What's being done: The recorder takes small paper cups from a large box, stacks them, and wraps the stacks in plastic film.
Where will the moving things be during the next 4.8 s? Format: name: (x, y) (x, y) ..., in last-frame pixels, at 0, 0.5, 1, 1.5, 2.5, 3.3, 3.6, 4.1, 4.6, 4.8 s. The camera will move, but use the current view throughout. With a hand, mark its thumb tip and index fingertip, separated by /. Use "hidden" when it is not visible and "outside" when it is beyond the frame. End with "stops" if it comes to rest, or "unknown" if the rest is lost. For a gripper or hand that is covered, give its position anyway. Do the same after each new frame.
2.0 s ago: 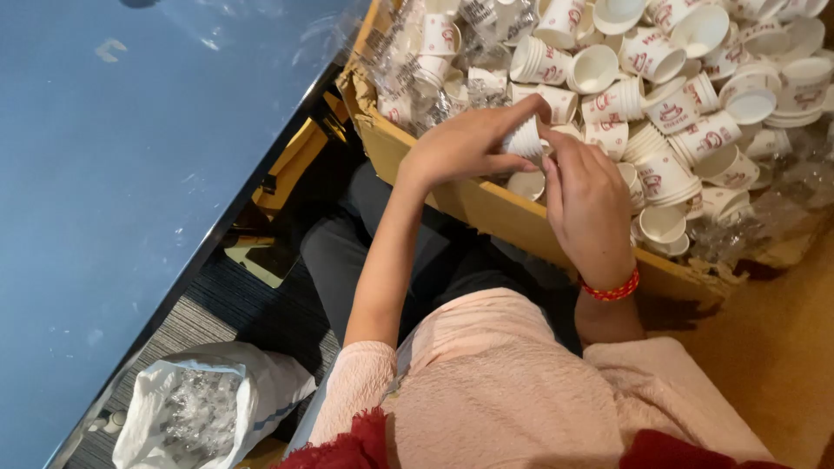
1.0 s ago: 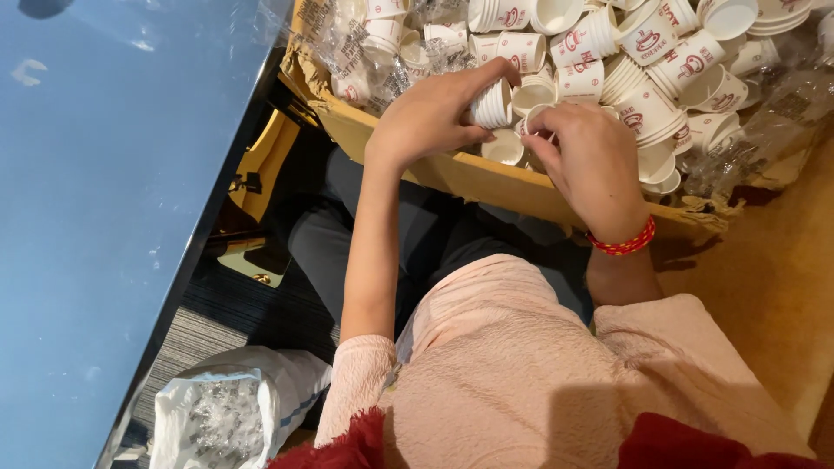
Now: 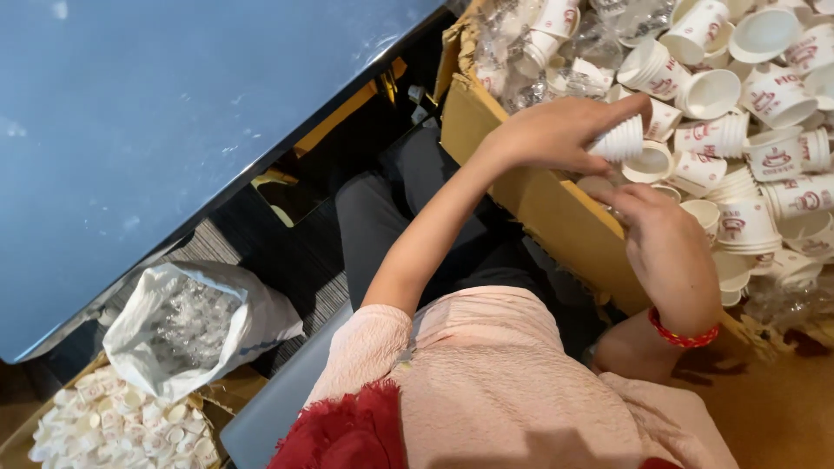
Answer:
tall stack of paper cups: (616, 139) (607, 150) (612, 149) (640, 153) (670, 164) (667, 163) (665, 161) (681, 164) (674, 151) (679, 153)
white printed paper cup: (662, 195) (645, 191) (662, 155) hidden hidden hidden hidden hidden hidden hidden
short stack of paper cups: hidden hidden hidden (699, 221) hidden (715, 212) (792, 183) hidden hidden hidden
left hand: (604, 169)/(652, 103) (594, 178)/(639, 138) (595, 174)/(694, 107) (619, 189)/(676, 128) (623, 186)/(719, 139) (633, 196)/(723, 144) (622, 191)/(735, 125) (623, 187)/(759, 132) (623, 184)/(740, 119) (621, 186)/(742, 119)
right hand: (632, 221)/(592, 187) (641, 221)/(660, 188) (672, 182)/(678, 187) (784, 229)/(804, 220) (712, 193)/(766, 146) (726, 223)/(739, 215) (792, 226)/(801, 219) (712, 204)/(723, 194) (749, 199)/(767, 179) (728, 195)/(743, 173)

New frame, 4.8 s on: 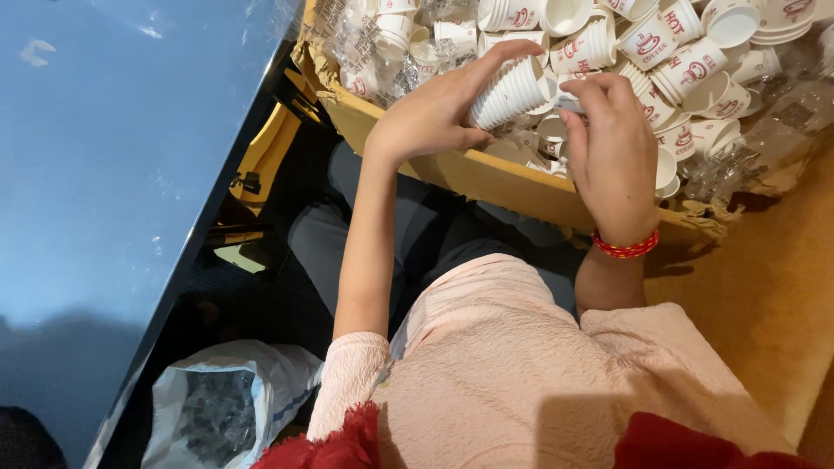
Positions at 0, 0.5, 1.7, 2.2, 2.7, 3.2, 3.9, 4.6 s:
tall stack of paper cups: (508, 94) (509, 97) (554, 84) (535, 90) (533, 93) (533, 86) (529, 82) (538, 76)
short stack of paper cups: (627, 87) (627, 87) (627, 87) (627, 87) (627, 87) (653, 86) (632, 30) (611, 29)
left hand: (484, 144)/(535, 42) (493, 146)/(536, 49) (544, 115)/(588, 42) (528, 121)/(564, 54) (527, 127)/(560, 56) (523, 120)/(561, 45) (520, 127)/(568, 15) (526, 127)/outside
right hand: (567, 111)/(569, 86) (586, 108)/(577, 91) (581, 101)/(605, 36) (611, 124)/(622, 86) (614, 135)/(628, 77) (633, 121)/(630, 91) (661, 51)/(671, 52) (618, 56)/(622, 70)

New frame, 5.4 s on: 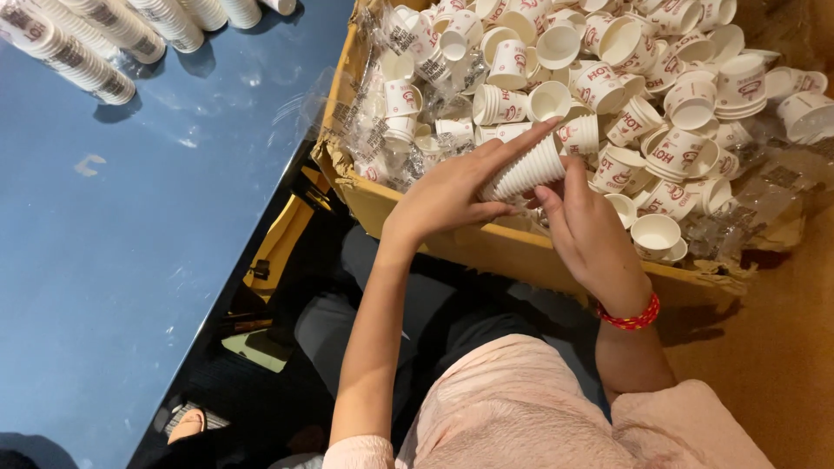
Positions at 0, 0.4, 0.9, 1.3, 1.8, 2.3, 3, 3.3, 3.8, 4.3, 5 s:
tall stack of paper cups: (524, 171) (525, 168) (523, 172) (522, 181) (519, 166) (429, 202) (352, 229) (388, 185) (447, 154) (450, 147) (454, 146)
white printed paper cup: (579, 134) (579, 134) (580, 165) (569, 169) hidden hidden hidden hidden hidden hidden hidden
left hand: (515, 222)/(543, 120) (512, 217)/(537, 128) (513, 216)/(538, 130) (504, 223)/(539, 141) (507, 210)/(516, 123) (384, 222)/(405, 158) (314, 250)/(349, 185) (337, 155)/(396, 138) (406, 117)/(460, 111) (411, 110)/(464, 105) (418, 107)/(472, 101)
right hand: (543, 189)/(555, 165) (574, 191)/(584, 145) (579, 184)/(583, 157) (581, 181)/(580, 166) (537, 195)/(538, 143) (483, 212)/(484, 159) (403, 272)/(422, 230) (451, 253)/(444, 230) (508, 220)/(517, 218) (506, 219)/(514, 214) (505, 220)/(508, 211)

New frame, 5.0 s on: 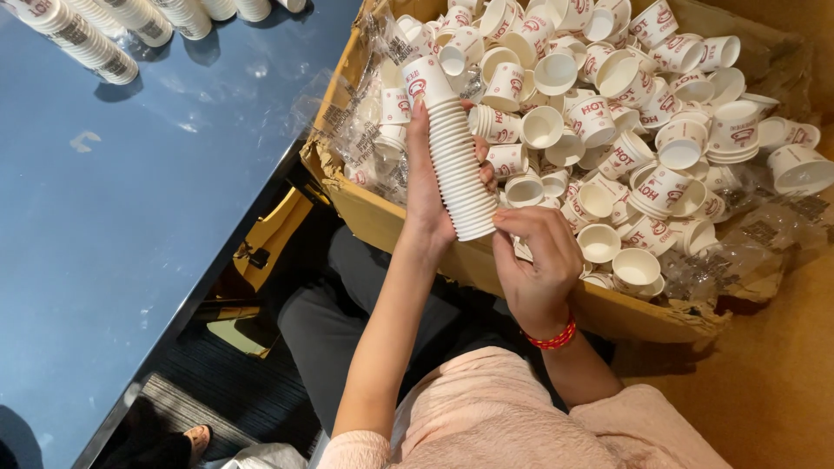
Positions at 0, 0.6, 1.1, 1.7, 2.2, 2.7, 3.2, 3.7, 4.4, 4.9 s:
tall stack of paper cups: (451, 150) (455, 148) (457, 148) (456, 148) (462, 155) (462, 157) (465, 156) (465, 156) (470, 159) (471, 162)
left hand: (416, 107)/(472, 105) (422, 104)/(477, 104) (425, 105)/(481, 106) (424, 104)/(482, 106) (429, 106)/(485, 112) (431, 109)/(489, 113) (436, 109)/(493, 113) (437, 111)/(494, 114) (441, 114)/(497, 115) (448, 116)/(497, 122)
right hand: (498, 228)/(501, 220) (498, 227)/(498, 213) (503, 227)/(497, 204) (500, 229)/(493, 206) (503, 233)/(495, 205) (503, 234)/(494, 203) (500, 230)/(494, 199) (502, 232)/(491, 194) stops

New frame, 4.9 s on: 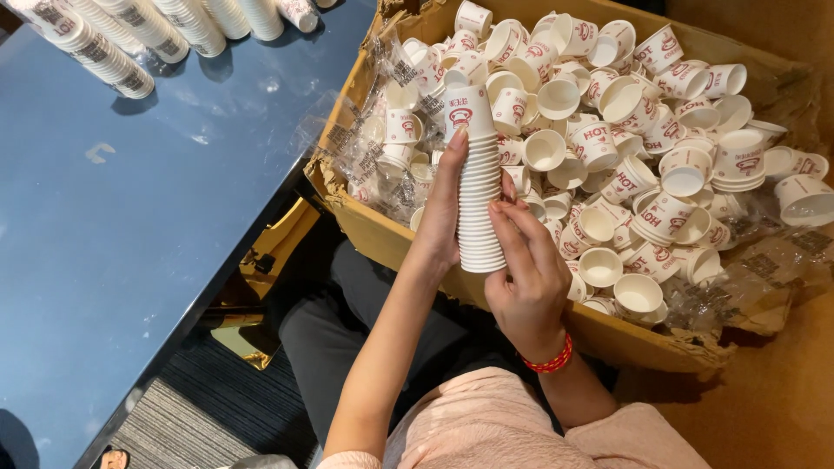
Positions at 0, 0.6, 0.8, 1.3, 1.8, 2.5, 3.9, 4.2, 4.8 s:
tall stack of paper cups: (477, 181) (480, 183) (479, 183) (480, 186) (479, 185) (482, 187) (502, 197) (518, 217) (536, 234)
few nested paper cups: hidden hidden hidden hidden hidden hidden (508, 124) (527, 132) (525, 138)
left hand: (456, 137)/(502, 144) (465, 141)/(502, 152) (465, 141)/(502, 154) (466, 144)/(501, 156) (467, 147)/(497, 158) (472, 149)/(499, 159) (493, 174)/(513, 160) (508, 178)/(538, 185) (531, 199)/(548, 173)
right hand: (509, 254)/(497, 208) (508, 252)/(498, 200) (506, 253)/(498, 201) (505, 255)/(498, 202) (504, 256)/(499, 192) (503, 259)/(500, 188) (500, 256)/(524, 198) (524, 264)/(539, 204) (527, 278)/(563, 222)

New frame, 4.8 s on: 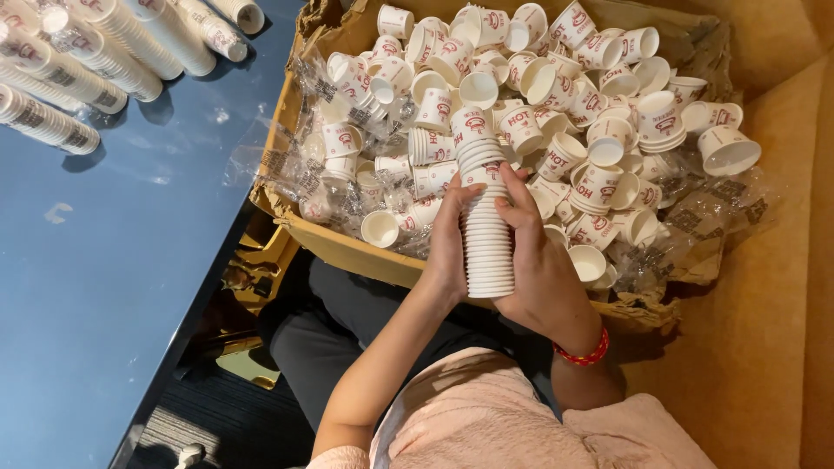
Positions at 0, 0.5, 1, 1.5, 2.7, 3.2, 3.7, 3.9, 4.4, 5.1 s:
tall stack of paper cups: (486, 221) (491, 234) (345, 272) (160, 296) (164, 315) (205, 300) (205, 300) (205, 300) (205, 300) (245, 311)
few nested paper cups: (472, 128) (454, 144) (454, 144) hidden hidden hidden hidden hidden hidden hidden
clear plastic sleeve: hidden hidden hidden hidden (261, 161) (305, 350) (293, 325) (222, 278) (151, 293) (248, 314)
left hand: (475, 188)/(490, 160) (477, 203)/(477, 160) (322, 259)/(280, 217) (190, 291)/(118, 305) (189, 315)/(150, 295) (241, 349)/(245, 329) (201, 341)/(207, 342) (144, 318)/(149, 323) (187, 315)/(184, 315) (232, 300)/(217, 312)
right hand: (483, 266)/(504, 207) (472, 281)/(495, 202) (376, 292)/(389, 233) (202, 332)/(166, 276) (265, 180)/(282, 180) (251, 318)/(260, 312) (227, 302)/(234, 299) (167, 285)/(175, 282) (191, 267)/(207, 268) (225, 273)/(228, 276)

